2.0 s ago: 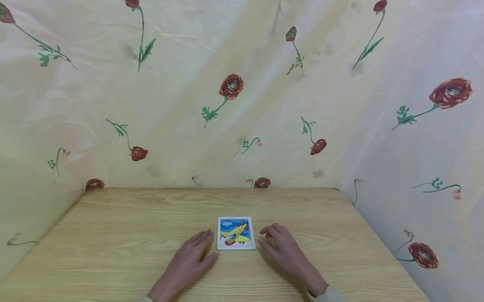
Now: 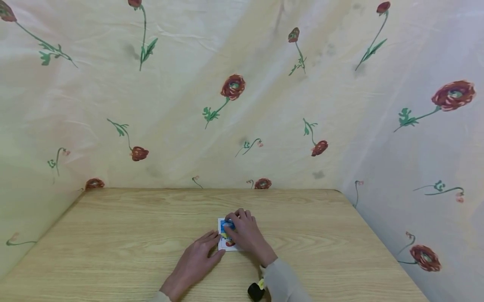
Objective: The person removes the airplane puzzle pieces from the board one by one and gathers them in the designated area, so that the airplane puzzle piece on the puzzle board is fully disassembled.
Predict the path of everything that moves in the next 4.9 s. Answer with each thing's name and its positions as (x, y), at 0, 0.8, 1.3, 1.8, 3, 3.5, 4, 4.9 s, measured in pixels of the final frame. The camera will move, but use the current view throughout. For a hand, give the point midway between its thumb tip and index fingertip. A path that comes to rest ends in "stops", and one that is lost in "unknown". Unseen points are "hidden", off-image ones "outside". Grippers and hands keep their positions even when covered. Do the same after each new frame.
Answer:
blue puzzle piece with white cloud: (225, 224) (225, 224) (226, 223) (227, 221) (266, 221) (273, 225) stops
right hand: (233, 224) (232, 223) (232, 221) (232, 220) (274, 219) (281, 223) (282, 225) (267, 222)

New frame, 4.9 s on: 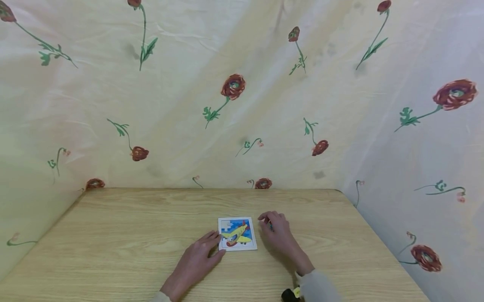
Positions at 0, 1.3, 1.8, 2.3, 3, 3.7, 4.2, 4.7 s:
blue sky puzzle piece: (236, 222) (235, 222) (235, 222) (235, 222) (235, 222) (236, 222) (236, 221) (246, 220)
right hand: (268, 221) (241, 221) (240, 219) (241, 219) (244, 220) (244, 222) (244, 220) (257, 218)

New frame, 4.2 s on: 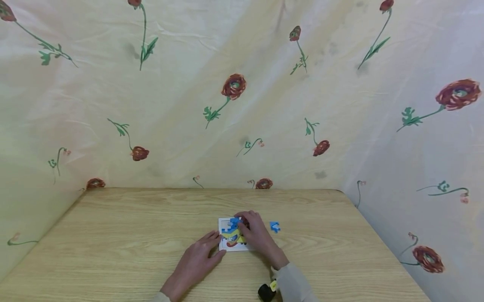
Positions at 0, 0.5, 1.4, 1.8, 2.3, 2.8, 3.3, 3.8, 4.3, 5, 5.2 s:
blue sky puzzle piece: (236, 221) (247, 220) (275, 221) (284, 222) (290, 225) stops
right hand: (244, 220) (257, 218) (285, 220) (293, 221) (300, 223) (301, 225) (300, 225) (300, 225) (299, 222) (273, 224) (266, 225)

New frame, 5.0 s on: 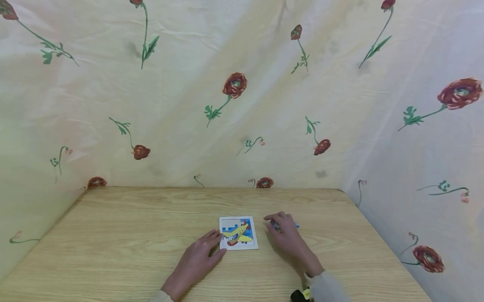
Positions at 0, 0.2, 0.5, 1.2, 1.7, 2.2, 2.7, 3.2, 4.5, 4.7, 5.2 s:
puzzle piece with red airplane tail: (246, 222) (246, 222) (246, 222) (246, 223) (246, 221) (245, 220) (257, 221) (274, 222) (308, 225) stops
right hand: (274, 223) (267, 223) (260, 224) (256, 223) (256, 219) (255, 218) (266, 217) (284, 219) (319, 223) stops

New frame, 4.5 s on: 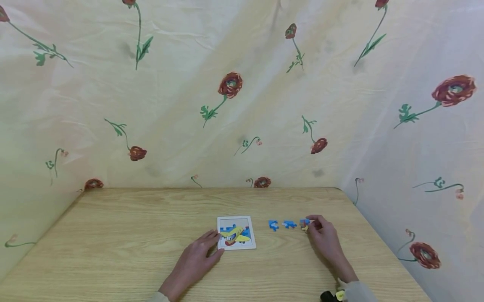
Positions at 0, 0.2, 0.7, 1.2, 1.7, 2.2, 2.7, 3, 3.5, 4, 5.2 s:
right hand: (316, 221) (316, 221) (315, 223) (315, 226) (315, 222) (293, 222) (273, 222) (260, 224) (244, 227) (237, 229) (235, 229)

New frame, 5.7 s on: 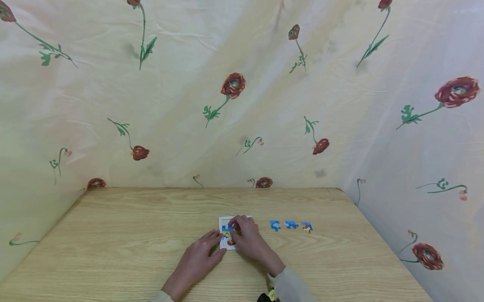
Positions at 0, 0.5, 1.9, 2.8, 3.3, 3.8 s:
puzzle piece with yellow wing tip: (227, 230) (227, 230) (258, 233) (277, 240) stops
right hand: (237, 229) (237, 227) (270, 231) (288, 237) stops

